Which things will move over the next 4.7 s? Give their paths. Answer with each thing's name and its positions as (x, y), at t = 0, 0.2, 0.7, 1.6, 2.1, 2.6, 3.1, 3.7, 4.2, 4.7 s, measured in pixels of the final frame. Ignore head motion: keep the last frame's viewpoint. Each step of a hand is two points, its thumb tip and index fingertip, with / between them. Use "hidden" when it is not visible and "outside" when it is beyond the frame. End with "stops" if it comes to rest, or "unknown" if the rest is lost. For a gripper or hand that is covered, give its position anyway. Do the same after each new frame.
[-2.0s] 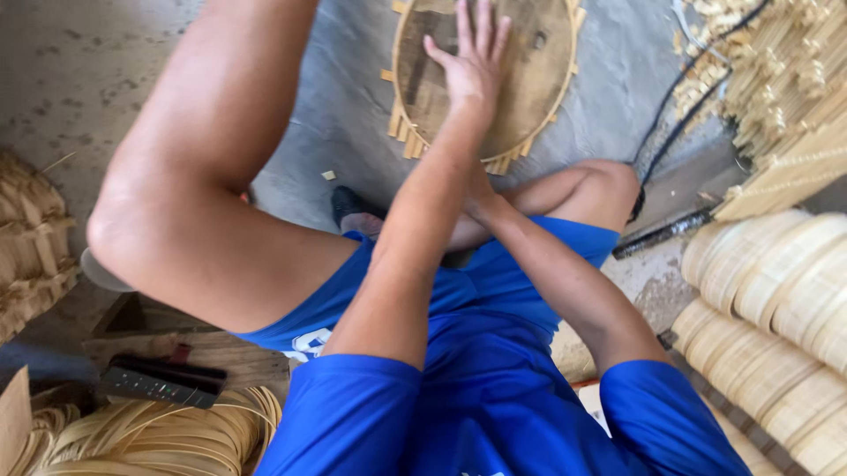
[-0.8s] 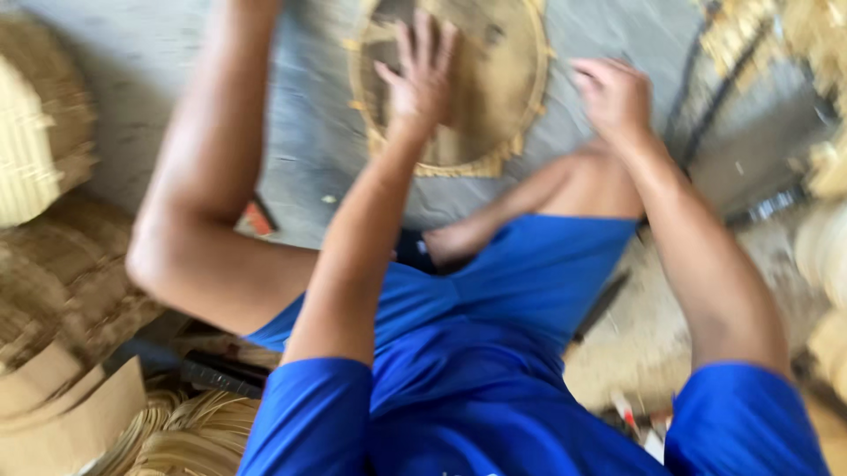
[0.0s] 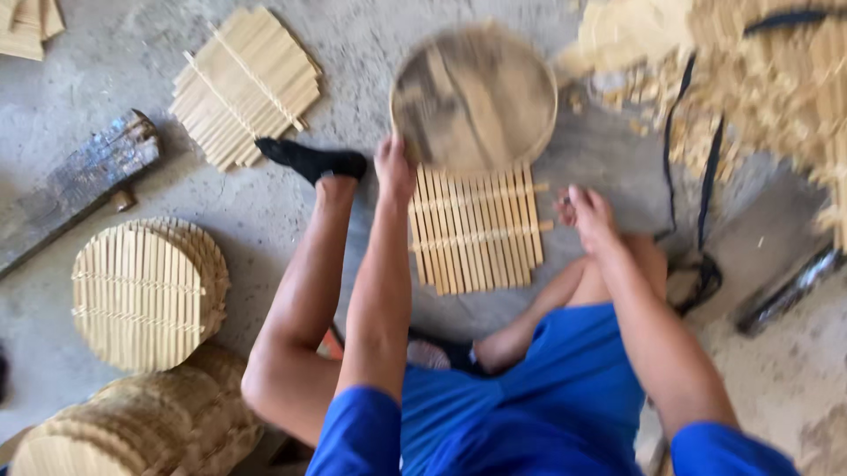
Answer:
round wooden template disc: (474, 100) (490, 29) (490, 29) (490, 29) (490, 29) (490, 29) (490, 29) (490, 29) (490, 29) hidden
woven bamboo slat mat: (474, 222) (474, 222) (482, 205) (245, 75) (225, 66) stops
woven bamboo slat mat: hidden hidden hidden hidden hidden outside outside outside (531, 116) (478, 148)
small blue pen: (565, 200) (553, 208) (557, 201) (564, 189) (530, 182) hidden hidden hidden hidden (554, 159)
left hand: (398, 132)/(406, 135) (397, 141)/(390, 146) (405, 214)/(411, 218) (248, 128)/(246, 126) (445, 31)/(448, 46) (810, 150)/(801, 119) (803, 118)/(798, 103) outside (397, 103)/(400, 109) (394, 172)/(394, 169)
right hand: (573, 190)/(564, 195) (559, 195)/(556, 201) (565, 192)/(555, 195) (570, 177)/(562, 182) (538, 169)/(531, 177) (546, 155)/(539, 165) (545, 158)/(541, 167) (539, 164)/(539, 171) (630, 154)/(614, 162) (559, 144)/(556, 152)

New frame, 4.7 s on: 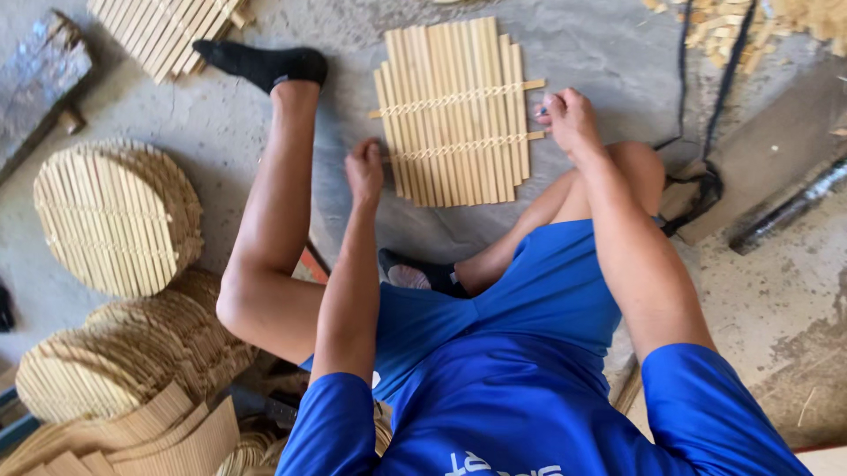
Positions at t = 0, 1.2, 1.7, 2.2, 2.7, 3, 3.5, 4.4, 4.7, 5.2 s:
round wooden template disc: hidden outside (474, 95) (480, 95) (478, 98) (480, 100) (474, 103) stops
woven bamboo slat mat: (453, 114) (501, 183) stops
small blue pen: (541, 111) (575, 79) (548, 96) (556, 98) (557, 97) (560, 98) (558, 99) (592, 85) stops
left hand: (371, 140)/(372, 135) (378, 74)/(377, 71) (395, 145)/(397, 140) (396, 147)/(394, 148) stops
right hand: (546, 94)/(544, 101) (587, 67)/(579, 77) (558, 77)/(562, 89) (568, 80)/(567, 93) (566, 81)/(564, 90) (571, 81)/(568, 90) (569, 81)/(565, 89) (597, 71)/(595, 85) (598, 68)/(597, 81) (596, 65)/(596, 77)

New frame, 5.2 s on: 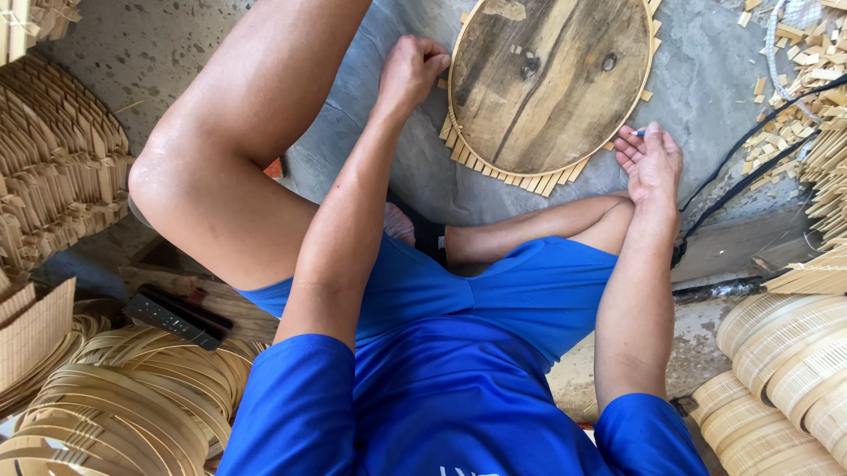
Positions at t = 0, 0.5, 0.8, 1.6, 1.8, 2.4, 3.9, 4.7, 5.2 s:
round wooden template disc: (551, 70) (551, 69) (552, 70) (566, 68) (585, 67) (738, 121) (674, 96) (652, 162) (652, 162)
small blue pen: (639, 132) (639, 132) (639, 133) (641, 130) (636, 130) (642, 127) (638, 120) (646, 102) (667, 88)
left hand: (448, 58)/(445, 54) (450, 62)/(447, 57) (450, 62)/(447, 57) (454, 55)/(449, 52) (452, 57)/(449, 52) (474, 56)/(470, 54) (464, 45)/(461, 45) (437, 15)/(432, 33) outside
right hand: (654, 124)/(643, 132) (654, 124)/(642, 133) (654, 124)/(642, 133) (655, 124)/(642, 132) (651, 123)/(638, 131) (660, 123)/(641, 127) (655, 111)/(639, 119) (672, 83)/(647, 89) (697, 59)/(693, 57)

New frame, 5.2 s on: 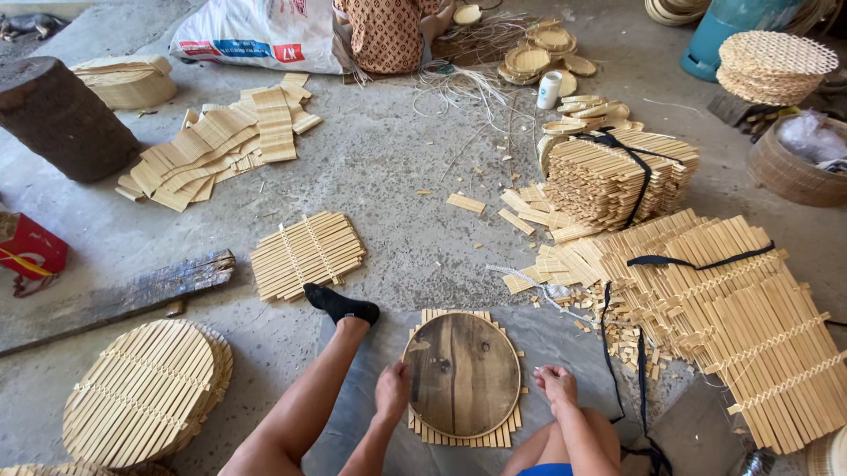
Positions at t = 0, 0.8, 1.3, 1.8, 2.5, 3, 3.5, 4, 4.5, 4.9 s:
round wooden template disc: (462, 374) (454, 357) (438, 350) (440, 370) (437, 367) (454, 363) (481, 363) (494, 364) (481, 374) (457, 378)
small blue pen: (543, 385) (542, 361) hidden hidden hidden hidden (531, 361) (550, 391) (554, 433) (537, 440)
left hand: (407, 366)/(407, 364) (467, 394)/(453, 331) (455, 376)/(452, 342) (465, 393)/(460, 376) (463, 387)/(461, 357) (472, 402)/(469, 364) (487, 431)/(475, 363) (488, 431)/(476, 361) (489, 432)/(476, 361) (476, 406)/(470, 360)
right hand: (538, 363)/(538, 364) (543, 349)/(542, 352) (492, 335)/(494, 336) (401, 368)/(402, 365) (420, 354)/(419, 351) (474, 337)/(474, 333) (532, 360)/(535, 359) (552, 395)/(553, 392) (556, 433)/(558, 432) (536, 443)/(538, 440)

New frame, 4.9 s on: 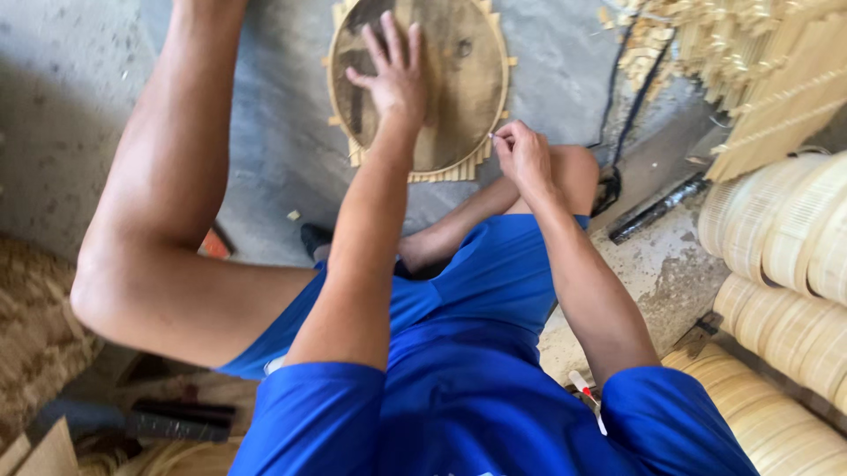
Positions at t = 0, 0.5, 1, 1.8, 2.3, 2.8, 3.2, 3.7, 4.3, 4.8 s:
round wooden template disc: (420, 74) (433, 82) (438, 69) (436, 71) (422, 80) (420, 81) (415, 81) (433, 69) outside outside
woven bamboo slat mat: (450, 173) (450, 173) (450, 173) (450, 173) (450, 173) (450, 173) (450, 173) (450, 173) (450, 173) (439, 47)
small blue pen: (492, 135) hidden hidden hidden hidden hidden hidden (506, 104) (523, 92) (500, 82)
left hand: (419, 91)/(415, 18) (417, 85)/(415, 32) (420, 81)/(412, 20) (420, 82)/(412, 22) (411, 81)/(413, 39) (421, 100)/(411, 43) (431, 128)/(417, 33) (341, 78)/(334, 75) outside (332, 50)/(335, 54)
right hand: (491, 138)/(494, 134) (336, 160)/(330, 151) (336, 154)/(331, 147) (365, 178)/(361, 169) (427, 193)/(428, 191) (502, 154)/(495, 153) (543, 87)/(541, 87) (514, 89)/(507, 99) (537, 76)/(528, 85) (511, 68)/(503, 79)

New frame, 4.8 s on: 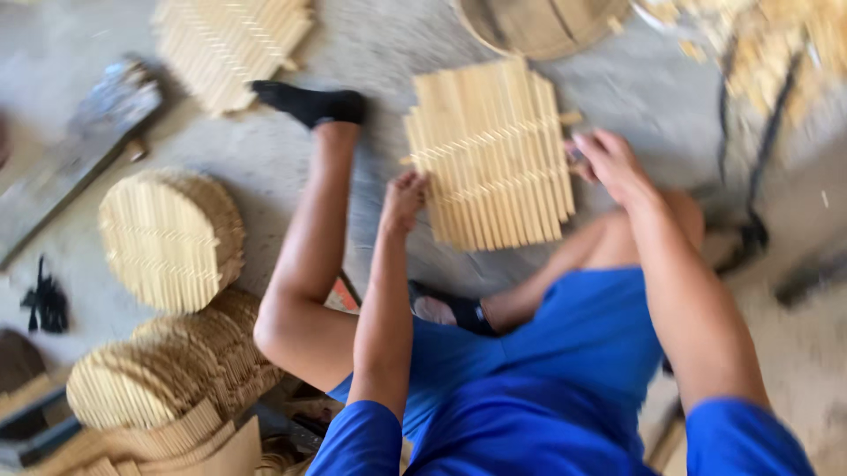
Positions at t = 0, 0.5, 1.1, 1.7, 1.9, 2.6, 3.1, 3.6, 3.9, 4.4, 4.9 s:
round wooden template disc: (540, 13) (540, 13) (540, 13) (540, 13) (540, 13) (540, 13) (540, 13) (540, 13) (540, 13) outside outside
woven bamboo slat mat: (490, 155) outside (242, 38) stops
woven bamboo slat mat: hidden hidden hidden outside outside (683, 42) (444, 169) (465, 182) (476, 172) (492, 178) (492, 178)
small blue pen: (574, 153) (597, 147) (591, 148) hidden hidden hidden hidden (551, 160) (555, 162) (572, 142) (579, 135)
left hand: (424, 174)/(428, 174) (284, 63)/(277, 60) (275, 39)/(279, 43) (775, 43)/(760, 50) outside (535, 46)/(544, 55) (344, 172)/(357, 184) (387, 185)/(390, 186) (401, 187)/(400, 180) (450, 32)/(450, 34) (441, 1)/(444, 7)
right hand: (581, 139)/(578, 148) (602, 133)/(593, 139) (595, 131)/(588, 135) (564, 113)/(558, 125) (566, 113)/(559, 123) (619, 107)/(607, 119) (601, 92)/(590, 111) (548, 140)/(542, 149) (547, 143)/(542, 150) (578, 122)/(571, 131) (587, 113)/(579, 122)

